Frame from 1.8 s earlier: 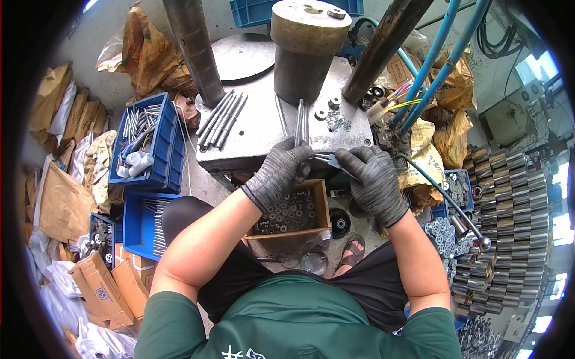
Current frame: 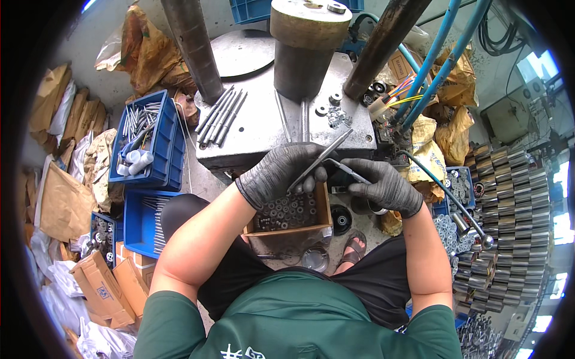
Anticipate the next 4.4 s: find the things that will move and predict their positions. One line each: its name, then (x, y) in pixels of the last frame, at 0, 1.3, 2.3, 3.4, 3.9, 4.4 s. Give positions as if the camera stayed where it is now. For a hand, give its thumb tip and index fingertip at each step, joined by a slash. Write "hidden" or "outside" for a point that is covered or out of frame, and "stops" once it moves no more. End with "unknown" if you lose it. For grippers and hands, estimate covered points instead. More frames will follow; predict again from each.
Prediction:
metal pliers: (350, 172) (357, 122) (369, 143) (336, 159) (334, 158) (356, 153)
steel shaft: (320, 160) (249, 114) (245, 121) stops
steel shaft: (283, 117) (283, 117) (280, 118) (289, 126) (291, 126) (306, 129)
left hand: (319, 152)/(331, 159) (276, 133)/(279, 124) (287, 138)/(293, 130) (304, 139)/(302, 141) (306, 141)/(304, 142) (304, 139)/(310, 132)
right hand: (351, 189)/(344, 164) (362, 129)/(358, 116) (353, 155)/(358, 144) (348, 170)/(340, 147) (346, 168)/(338, 149) (358, 162)/(354, 142)

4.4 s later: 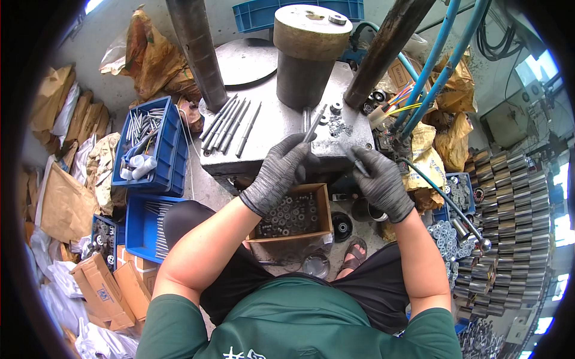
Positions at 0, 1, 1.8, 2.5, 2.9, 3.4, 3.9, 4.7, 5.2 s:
metal pliers: (356, 161) (347, 182) (340, 183) (367, 144) (356, 129) (364, 127) (365, 122) (351, 149) (341, 157)
steel shaft: (308, 137) (329, 164) (328, 158) (303, 141) (306, 137) (300, 136) (302, 136) (310, 141) (294, 135)
left hand: (306, 147)/(312, 140) (314, 166)/(327, 161) (305, 165)/(326, 155) (289, 146)/(313, 135) (301, 148)/(311, 132) (298, 154)/(310, 136) (301, 158)/(312, 138) (323, 157)/(320, 153) (306, 147)/(309, 149)
right hand: (358, 170)/(354, 150) (350, 195)/(340, 177) (338, 197)/(333, 176) (361, 156)/(359, 144) (357, 136)/(360, 124) (361, 135)/(364, 129) (359, 129)/(364, 123) (331, 158)/(332, 143) (337, 178)/(336, 150)

